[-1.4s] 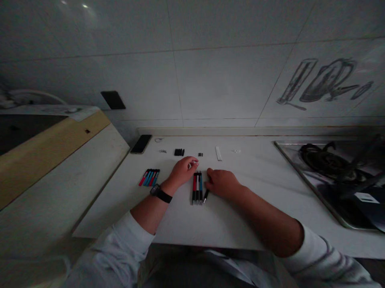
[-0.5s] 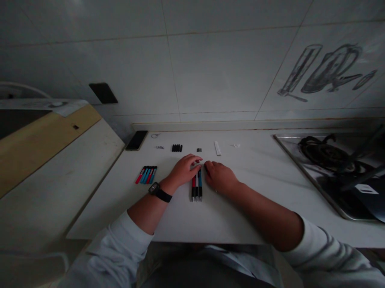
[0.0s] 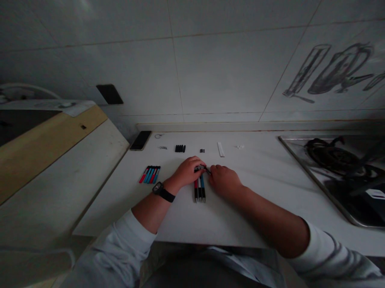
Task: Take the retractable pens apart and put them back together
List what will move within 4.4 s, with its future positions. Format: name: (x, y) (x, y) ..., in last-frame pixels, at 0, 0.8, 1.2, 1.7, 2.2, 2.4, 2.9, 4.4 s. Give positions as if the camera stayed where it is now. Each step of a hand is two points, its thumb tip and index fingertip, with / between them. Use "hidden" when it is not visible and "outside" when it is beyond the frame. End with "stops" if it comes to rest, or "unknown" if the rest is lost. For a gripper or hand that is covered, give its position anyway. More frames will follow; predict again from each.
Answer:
pink retractable pen (barrel): (206, 169) (203, 169) (206, 166) (203, 156) (202, 155) (201, 155) (200, 157) (198, 155)
left hand: (204, 170)/(207, 167) (205, 171)/(207, 170) (203, 167)/(207, 164) (191, 155)/(193, 154) (193, 155)/(195, 155) (193, 155)/(195, 155) (194, 157)/(195, 155) (191, 154)/(193, 153)
right hand: (212, 175)/(213, 173) (209, 174)/(211, 172) (210, 170)/(212, 168) (214, 159)/(211, 158) (215, 157)/(213, 162) (213, 159)/(211, 159) (211, 162)/(211, 160) (213, 161)/(211, 162)

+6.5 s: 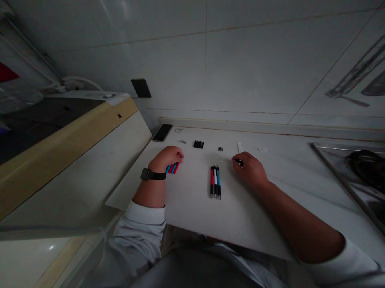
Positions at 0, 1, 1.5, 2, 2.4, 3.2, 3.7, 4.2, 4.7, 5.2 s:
black pen grip section: (239, 162) (224, 162) (217, 161) (220, 163) (222, 164) (195, 145) (198, 142) (205, 143) (213, 151) (215, 154)
white ink refill: (229, 158) (233, 156) (237, 155) (235, 158) (233, 159) (232, 161) (232, 160) (231, 159) (240, 149) (241, 150)
left hand: (181, 161)/(182, 160) (227, 168)/(225, 162) (221, 165)/(222, 162) (222, 165)/(225, 165) (221, 165)/(224, 165) (196, 146)/(199, 142) (197, 144)/(198, 139) (201, 143)/(203, 141) (208, 152)/(210, 151) (210, 153)/(212, 152)
right hand: (235, 161)/(232, 161) (229, 159)/(230, 161) (235, 155)/(236, 156) (234, 161)/(233, 161) (231, 162)/(231, 163) (230, 162)/(230, 164) (229, 162)/(229, 165) (230, 161)/(229, 163) (244, 151)/(245, 147) (247, 152)/(246, 150)

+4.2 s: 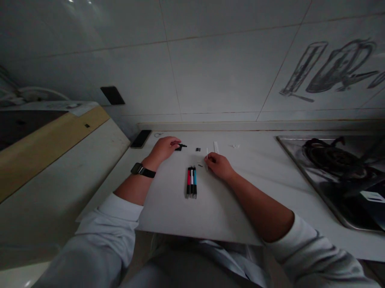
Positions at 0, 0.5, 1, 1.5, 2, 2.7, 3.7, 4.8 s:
black pen grip section: (183, 146) (190, 153) stops
white ink refill: (207, 158) (215, 148) stops
small pen spring: (200, 166) (200, 166) (200, 166) (200, 166) (200, 166) (205, 149) (202, 149) (200, 150)
left hand: (178, 146)/(181, 144) (185, 153)/(188, 153) stops
right hand: (206, 160)/(207, 163) (219, 150)/(220, 146) (224, 150)/(223, 148) (223, 151)/(221, 149) (202, 167)/(202, 168) (207, 147)/(208, 148) (207, 152)/(204, 152) (250, 143)/(249, 143)

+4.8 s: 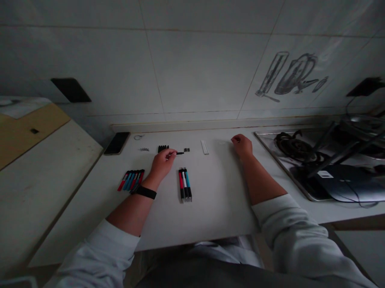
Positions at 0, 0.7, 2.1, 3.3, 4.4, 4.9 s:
black pen grip section: (180, 153) (180, 155) (187, 157) stops
silver pen tip: (176, 154) (177, 155) (182, 157) (181, 158) (142, 151) (142, 150)
left hand: (175, 154)/(176, 153) (176, 154)/(178, 153) (183, 157)/(183, 161) (182, 156)/(178, 165) (137, 154)/(142, 155) (139, 152)/(142, 152)
right hand: (233, 139)/(233, 140) (229, 145)/(226, 142) (190, 154)/(193, 163) (189, 158)/(189, 162) (189, 161)/(189, 161) (190, 161)/(189, 160)

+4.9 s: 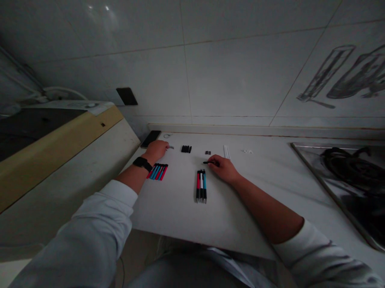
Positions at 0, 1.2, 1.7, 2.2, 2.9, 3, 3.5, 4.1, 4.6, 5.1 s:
blue retractable pen (barrel): (205, 182) (205, 182) (205, 182) (205, 182) (205, 182) (203, 183) (215, 175) (208, 166) (206, 157) (206, 157)
black pen grip section: (207, 162) (192, 147) stops
black pen grip with refill: (205, 194) (205, 194) (205, 194) (205, 194) (205, 194) (206, 195) (211, 182) (217, 168) (217, 159) (216, 159)
left hand: (166, 148)/(168, 149) (195, 153)/(197, 145) (191, 154)/(193, 148) (190, 153)/(193, 148) (202, 156)/(205, 152) (200, 158)/(203, 155) (202, 166)/(203, 168) (203, 163)/(206, 157) (200, 158)/(201, 156) (198, 156)/(200, 156)
right hand: (210, 165)/(209, 164) (210, 160)/(210, 155) (210, 161)/(209, 156) (210, 162)/(209, 158) (209, 182)/(205, 180) (209, 185)/(204, 183) (206, 185)/(212, 178) (215, 169)/(210, 166) (218, 161)/(217, 161) (219, 160)/(218, 164)

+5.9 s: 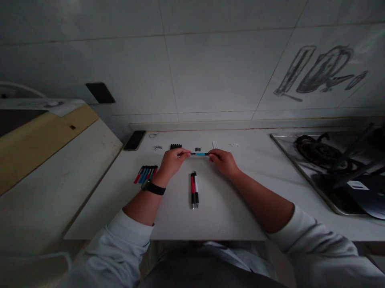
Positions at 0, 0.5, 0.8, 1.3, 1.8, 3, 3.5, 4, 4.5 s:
blue retractable pen (barrel): (199, 154) (199, 159) (200, 158) (198, 156) (197, 155) (198, 157) (193, 155) (188, 158) (164, 155)
black pen grip with refill: (208, 154) (208, 160) (210, 159) (211, 157) (210, 155) (209, 159) stops
left hand: (189, 154)/(190, 155) (193, 157)/(194, 156) (192, 156)/(193, 157) (190, 156)/(192, 154) (189, 155)/(190, 154) (191, 157)/(191, 155) (185, 153)/(187, 151) (182, 154)/(186, 152) (163, 147)/(163, 146)

